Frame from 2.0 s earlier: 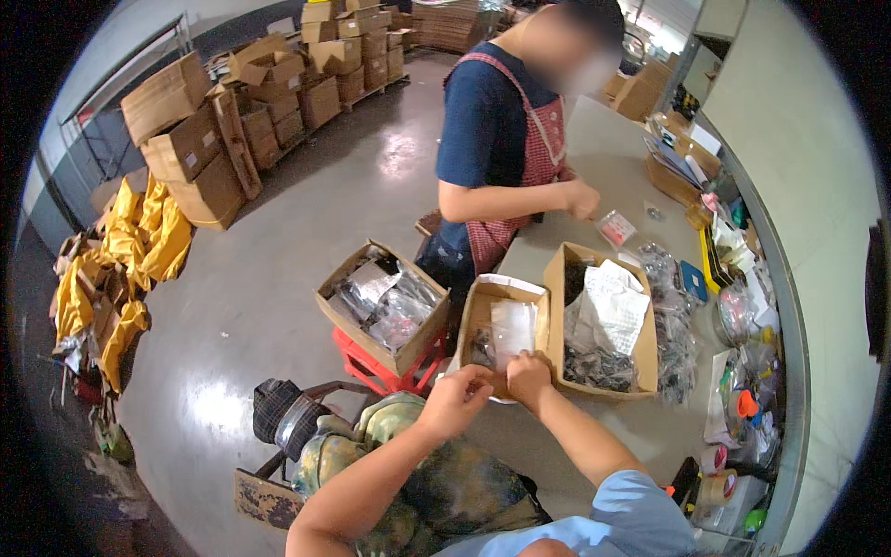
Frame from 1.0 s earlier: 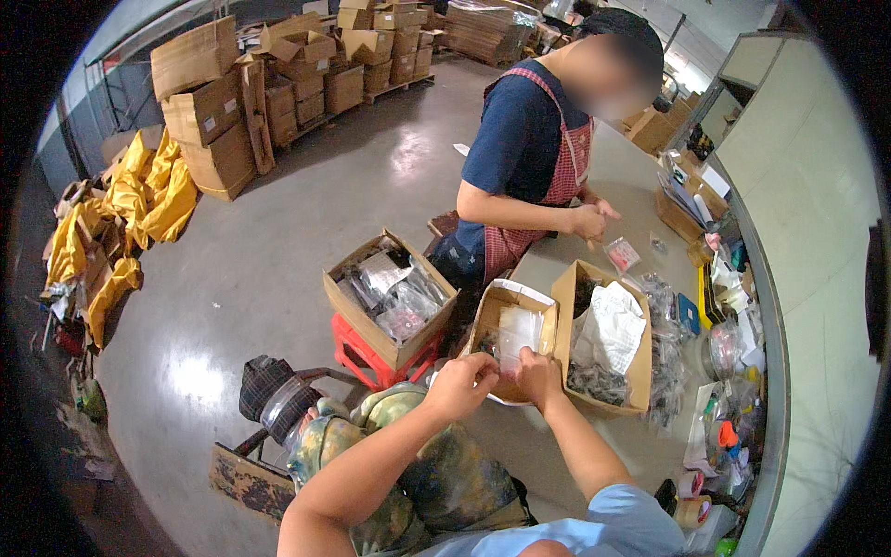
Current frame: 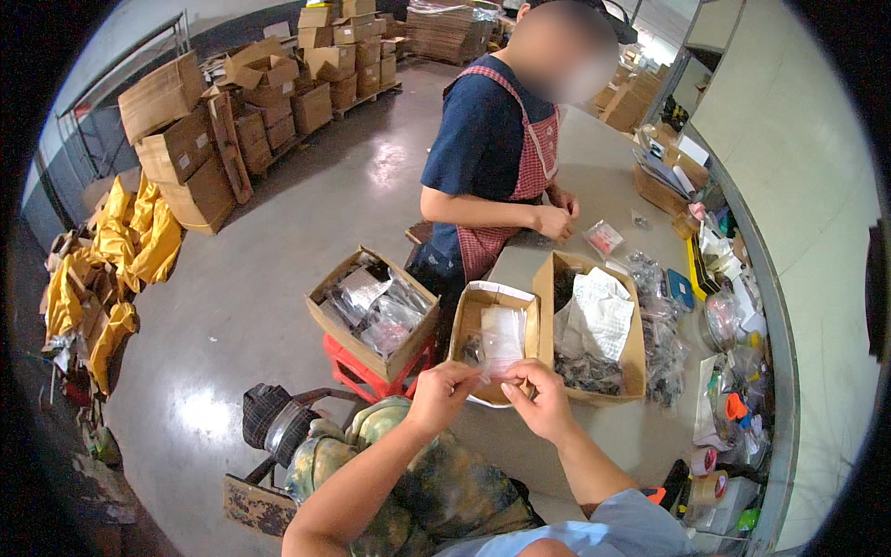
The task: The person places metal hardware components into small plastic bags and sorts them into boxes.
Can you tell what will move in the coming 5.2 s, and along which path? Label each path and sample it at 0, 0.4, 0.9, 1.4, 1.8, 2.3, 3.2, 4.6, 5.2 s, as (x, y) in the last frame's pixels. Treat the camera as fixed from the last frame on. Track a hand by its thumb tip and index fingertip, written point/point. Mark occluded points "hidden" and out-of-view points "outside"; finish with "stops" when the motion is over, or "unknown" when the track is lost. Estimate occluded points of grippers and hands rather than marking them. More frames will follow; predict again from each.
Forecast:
small clear zip bag: (490, 376) (481, 389) (478, 399) (472, 401) (473, 401) (470, 393) (472, 397) (465, 436) (494, 389)
small packet of dark metal hardware: hidden hidden hidden (566, 338) (569, 324) (545, 344) (475, 395) (464, 444) (495, 400)
left hand: (479, 385)/(478, 373) (479, 401)/(479, 374) (485, 409)/(487, 378) (483, 409)/(483, 377) (483, 410)/(481, 377) (481, 401)/(480, 371) (502, 414)/(503, 376) (492, 422)/(499, 355) (493, 388)/(498, 375)
right hand: (505, 388)/(507, 376) (482, 417)/(482, 393) (563, 344)/(566, 342) (569, 345)/(571, 345) (575, 314)/(573, 319) (569, 273)/(574, 276) (489, 394)/(483, 390) (489, 433)/(480, 410) (503, 389)/(502, 379)

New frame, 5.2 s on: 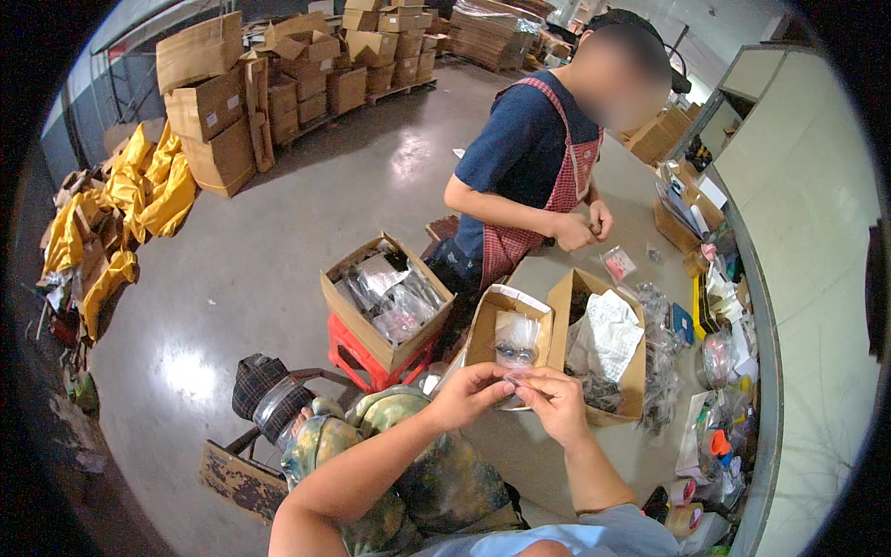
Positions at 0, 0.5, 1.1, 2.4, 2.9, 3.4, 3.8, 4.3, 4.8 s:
left hand: (510, 388)/(515, 377) (497, 375)/(501, 376) (499, 379)/(497, 377) (492, 374)/(492, 380) (499, 376)/(501, 382) (498, 380)/(501, 383) (500, 380)/(505, 382) (498, 380)/(500, 382) (501, 394)/(505, 394)

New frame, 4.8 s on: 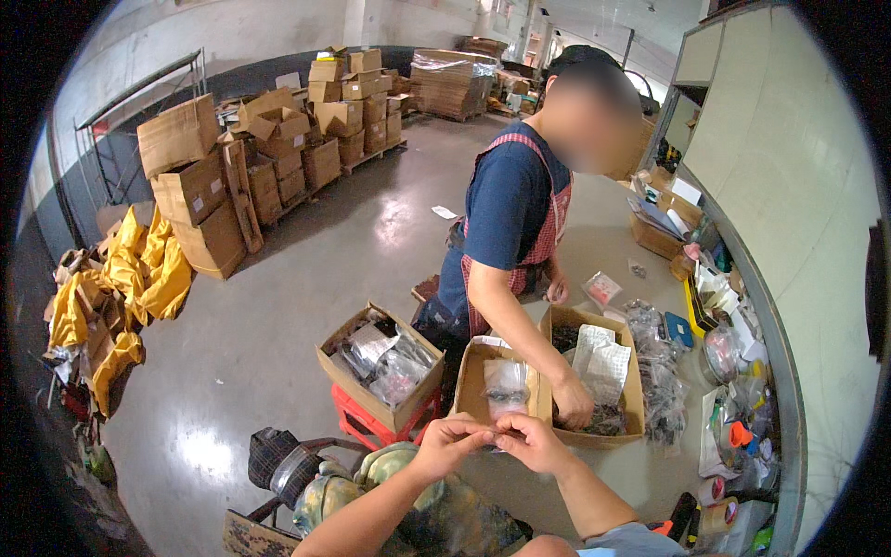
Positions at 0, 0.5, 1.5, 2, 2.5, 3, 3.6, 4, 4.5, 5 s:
small clear zip bag: hidden hidden hidden hidden (501, 403) (501, 403) (476, 412) (482, 430) (475, 439) (479, 454)
left hand: (487, 438)/(491, 436) (481, 431)/(483, 434) (466, 421)/(467, 412) (471, 416)/(473, 408) (470, 415)/(470, 406) (473, 418)/(470, 405) (481, 435)/(480, 426) (477, 435)/(470, 433) (475, 438)/(471, 430) (477, 450)/(486, 417)
right hand: (494, 442)/(496, 436) (498, 441)/(502, 438) (513, 402)/(514, 390) (508, 401)/(507, 396) (504, 403)/(506, 397) (507, 403)/(511, 389) (494, 429)/(492, 415) (497, 428)/(505, 415) (484, 447)/(487, 438) (477, 471)/(482, 448)

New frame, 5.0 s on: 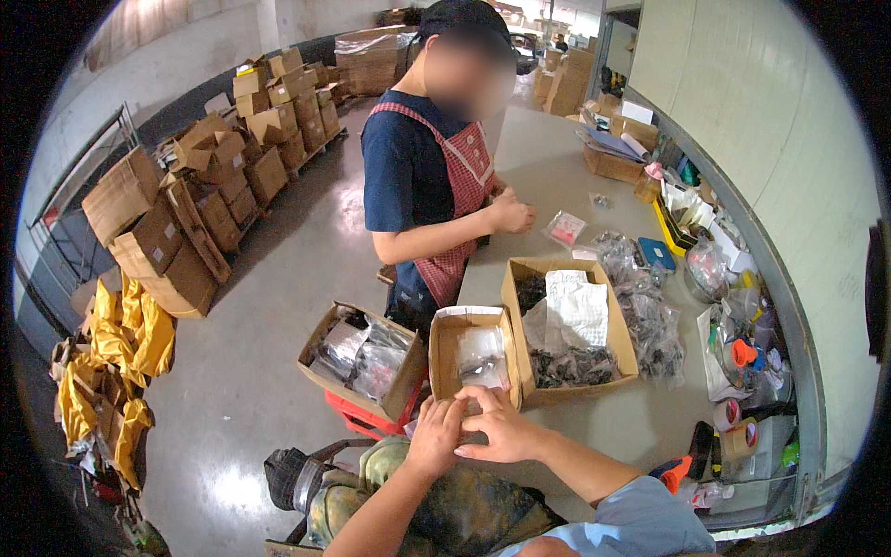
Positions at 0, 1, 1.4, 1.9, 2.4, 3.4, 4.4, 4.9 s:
small clear zip bag: (464, 433) (467, 426) (460, 421) (460, 423) (464, 414) (458, 419) (477, 439) (480, 437)
small packet of dark metal hardware: hidden hidden hidden hidden hidden (518, 323) (464, 421) (476, 432)
left hand: (462, 429)/(462, 394) (464, 429)/(459, 407) (470, 424)/(464, 403) (468, 427)/(462, 405) (482, 415)/(479, 392) (476, 427)/(469, 407) (496, 444)/(497, 410) (500, 441)/(499, 388)
right hand: (464, 453)/(464, 428) (490, 420)/(485, 415) (556, 340)/(556, 337) (537, 298)/(537, 301) (557, 294)/(557, 294) (527, 323)/(531, 323) (469, 414)/(463, 399) (482, 440)/(479, 434)

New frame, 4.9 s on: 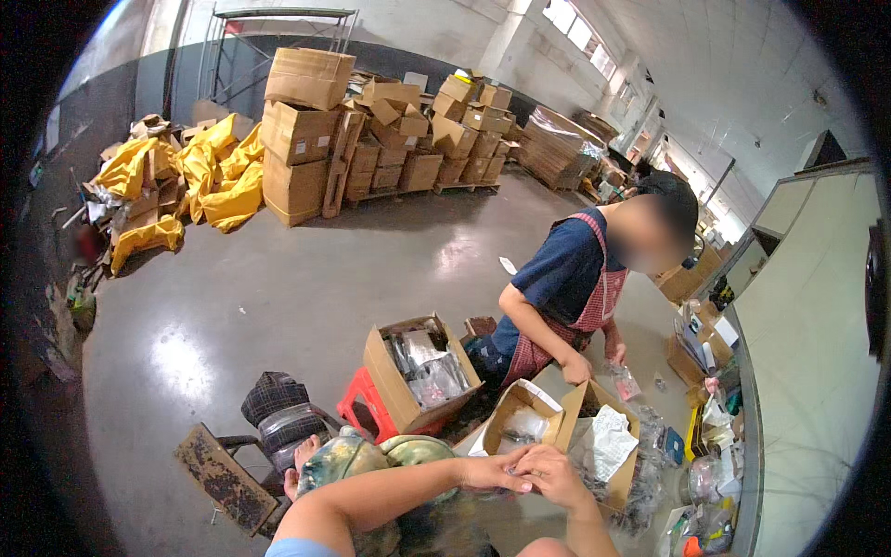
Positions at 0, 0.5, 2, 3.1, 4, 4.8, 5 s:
small clear zip bag: (512, 476) (496, 490) (501, 475) (516, 473) (517, 474) (505, 480) (507, 481)
small packet of dark metal hardware: (514, 471) (494, 491) hidden hidden (513, 478) (500, 484) (501, 486)
left hand: (529, 485)/(541, 453) (523, 476)/(530, 443) (505, 462)/(505, 461) (515, 467)/(517, 462) (515, 467)/(515, 469) stops

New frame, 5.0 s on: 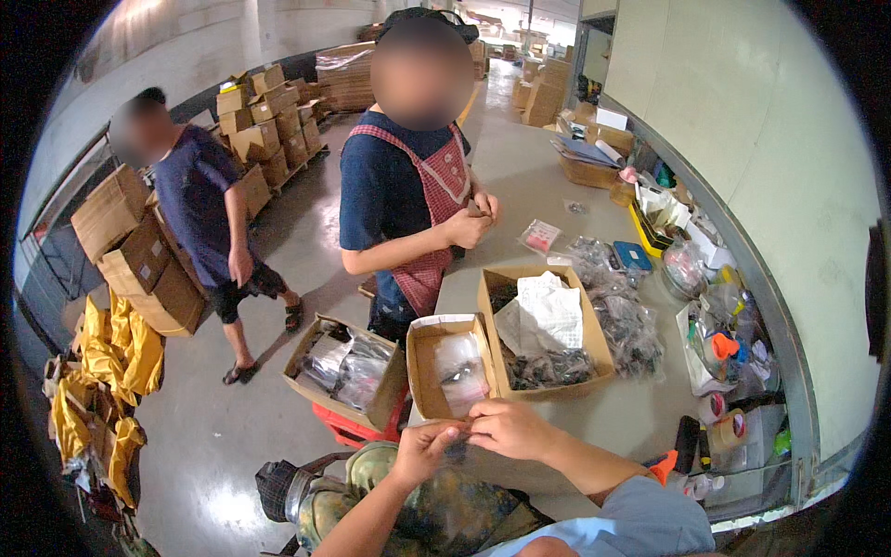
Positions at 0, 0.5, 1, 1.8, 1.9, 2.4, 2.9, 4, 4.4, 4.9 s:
small clear zip bag: (458, 444) (458, 443) (456, 444) (479, 450) (490, 448) (592, 352) hidden hidden hidden hidden
small clear zip bag: hidden hidden hidden hidden hidden hidden hidden (463, 397) (443, 404) (445, 406)
small packet of dark metal hardware: (455, 453) (458, 448) (455, 453) (479, 454) (494, 451) (581, 362) hidden hidden hidden hidden
left hand: (456, 430)/(461, 427) (450, 429)/(458, 426) (451, 430)/(458, 429) (468, 448)/(468, 442) (466, 448)/(465, 442) (439, 429)/(437, 424) (443, 433)/(439, 415) (431, 418)/(427, 404) (436, 414)/(432, 391) (440, 412)/(433, 413)
right hand: (471, 443)/(479, 435) (465, 435)/(470, 427) (467, 437)/(475, 432) (491, 443)/(496, 439) (505, 440)/(510, 435) (615, 333)/(616, 335) (470, 399)/(469, 398) (462, 391)/(468, 386) (463, 399)/(446, 393) (458, 404)/(462, 387)

